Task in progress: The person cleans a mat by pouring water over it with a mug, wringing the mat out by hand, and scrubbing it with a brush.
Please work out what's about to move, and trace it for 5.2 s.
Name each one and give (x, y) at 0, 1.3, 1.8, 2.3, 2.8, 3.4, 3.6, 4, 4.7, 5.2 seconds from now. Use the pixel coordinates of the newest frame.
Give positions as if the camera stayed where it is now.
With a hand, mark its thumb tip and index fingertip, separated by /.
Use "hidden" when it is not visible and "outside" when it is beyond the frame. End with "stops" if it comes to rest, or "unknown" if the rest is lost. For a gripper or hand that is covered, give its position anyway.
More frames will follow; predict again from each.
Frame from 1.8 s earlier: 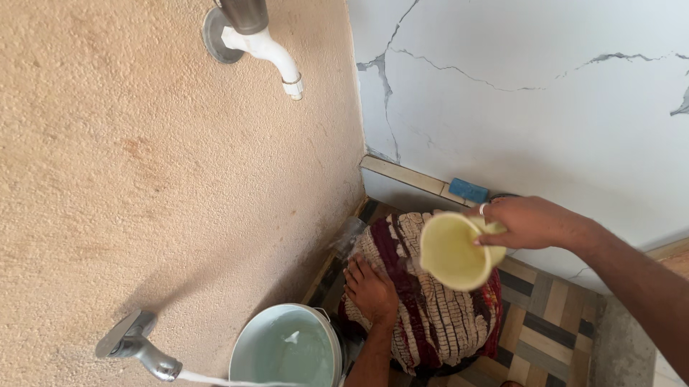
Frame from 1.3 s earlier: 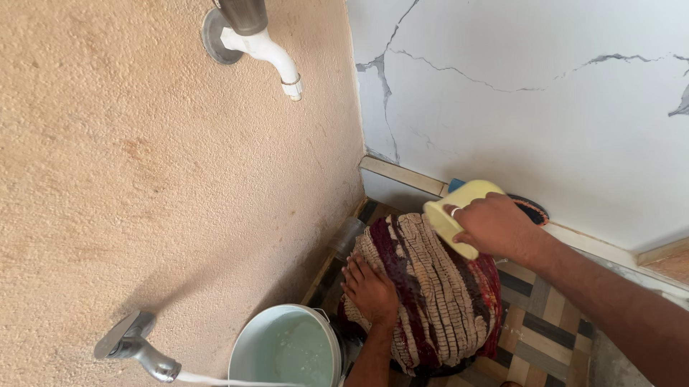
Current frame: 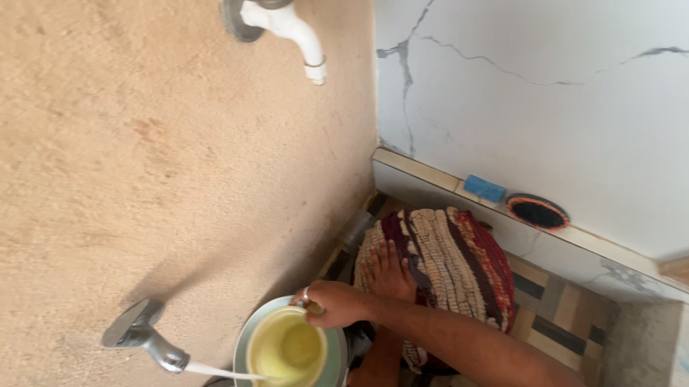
pale yellow plastic mug: (287, 348) (317, 343) stops
dark oval scrub brush: (537, 212) (524, 200) (534, 215) (449, 276) (446, 249) (448, 257) (448, 218) (453, 260) (467, 218) (467, 232)
right hand: (305, 321)/(292, 306) (522, 223)/(532, 187) (511, 230)/(519, 208) (421, 290)/(423, 258) (421, 260)/(417, 231) (427, 271)/(421, 245) (424, 228)/(427, 201) (432, 276)/(427, 246) (442, 230)/(454, 209) (438, 243)/(444, 216)

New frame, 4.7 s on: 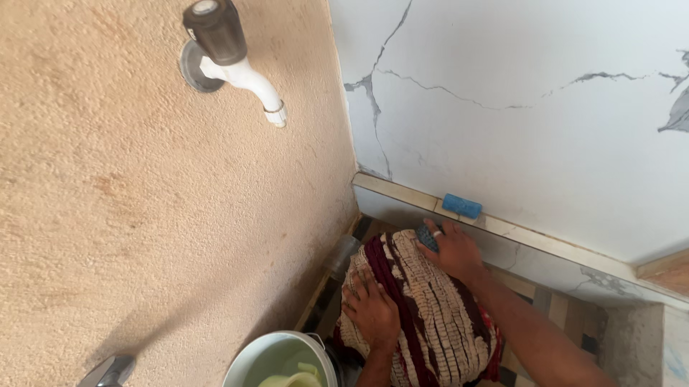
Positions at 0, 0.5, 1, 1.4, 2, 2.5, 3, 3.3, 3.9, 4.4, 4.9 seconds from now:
dark oval scrub brush: (433, 241) (428, 256) (427, 250) (417, 291) (404, 302) (396, 236) (408, 307) (392, 251) (411, 305) (399, 239) (428, 338)
left hand: (379, 285)/(362, 267) (379, 290)/(362, 273) (379, 289)/(362, 270) (378, 288)/(362, 270) (376, 282)/(361, 269) (382, 281)/(355, 268) (393, 280)/(354, 267) (396, 280)/(355, 267) (388, 282)/(356, 269) stops
right hand: (419, 248)/(430, 226) (415, 261)/(419, 233) (416, 257)/(417, 226) (409, 303)/(402, 270) (396, 306)/(394, 277) (385, 241)/(394, 216) (402, 317)/(399, 290) (381, 257)/(386, 233) (401, 315)/(400, 282) (389, 245)/(399, 221) (423, 353)/(413, 321)

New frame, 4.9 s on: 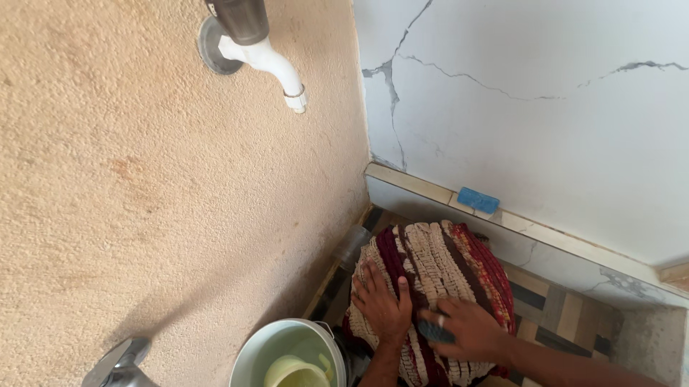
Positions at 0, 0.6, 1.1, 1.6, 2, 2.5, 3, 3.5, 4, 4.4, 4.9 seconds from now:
dark oval scrub brush: (440, 331) (434, 234) (447, 327) (433, 244) (449, 341) (428, 303) (428, 303) (428, 303) (428, 303) (429, 298) (422, 281)
left hand: (402, 274)/(369, 259) (403, 275)/(372, 262) (405, 275)/(373, 262) (405, 276)/(374, 263) (400, 275)/(374, 262) (402, 275)/(376, 260) (404, 277)/(376, 262) (399, 276)/(378, 263) (406, 278)/(393, 287) (441, 302)/(402, 275) (430, 291)/(414, 259)
right hand: (434, 346)/(424, 314) (423, 248)/(424, 222) (439, 340)/(423, 309) (419, 250)/(423, 221) (443, 356)/(424, 323) (430, 261)/(438, 251) (428, 281)/(428, 254) (437, 272)/(438, 247) (436, 272)/(439, 251) (436, 275)/(434, 251) (443, 271)/(437, 252)

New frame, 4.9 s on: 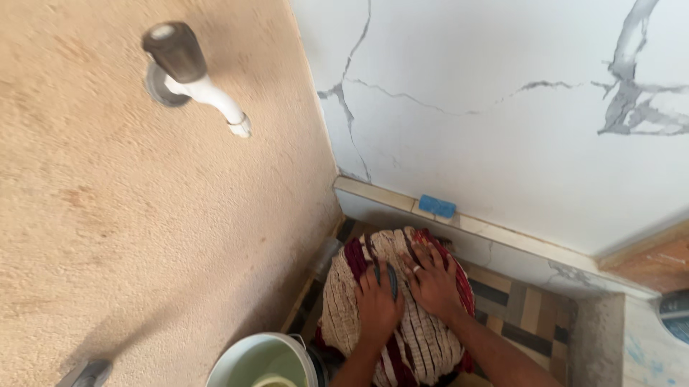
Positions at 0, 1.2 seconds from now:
dark oval scrub brush: (384, 282) (383, 264)
left hand: (398, 290)/(381, 261) (393, 269)/(375, 242)

